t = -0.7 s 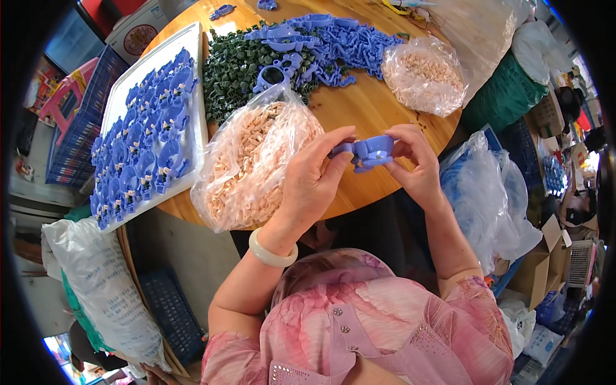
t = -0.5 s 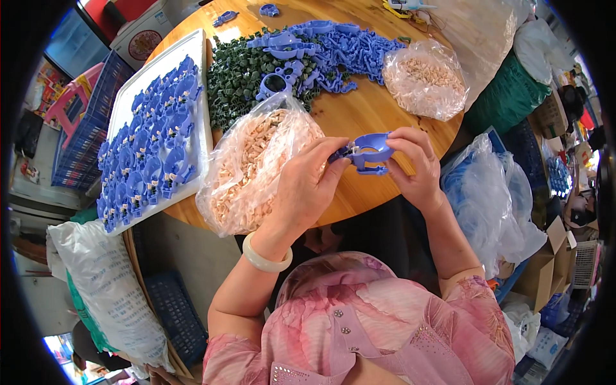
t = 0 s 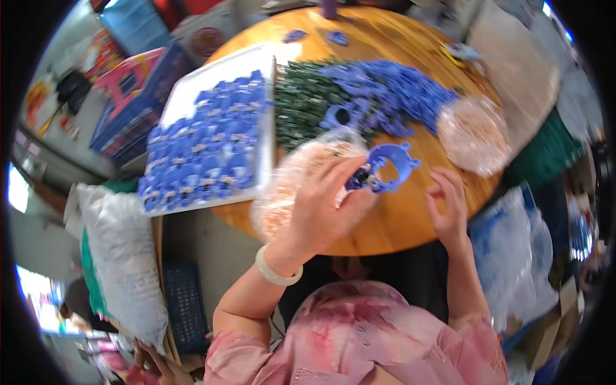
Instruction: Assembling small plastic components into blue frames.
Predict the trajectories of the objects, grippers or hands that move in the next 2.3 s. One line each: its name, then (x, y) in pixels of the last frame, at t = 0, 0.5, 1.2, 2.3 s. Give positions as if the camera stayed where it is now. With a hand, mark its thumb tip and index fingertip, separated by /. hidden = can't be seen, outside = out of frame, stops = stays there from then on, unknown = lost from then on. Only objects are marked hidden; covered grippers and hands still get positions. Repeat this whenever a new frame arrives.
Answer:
blue plastic ring frame assembly: (383, 167) (185, 102) (189, 104) hidden
left hand: (362, 191)/(363, 160) (181, 117)/(171, 105) (184, 108)/(181, 107) (352, 122)/(339, 98)
right hand: (432, 196)/(433, 176) (418, 208)/(419, 196) (423, 206)/(422, 200) (419, 205)/(419, 201)

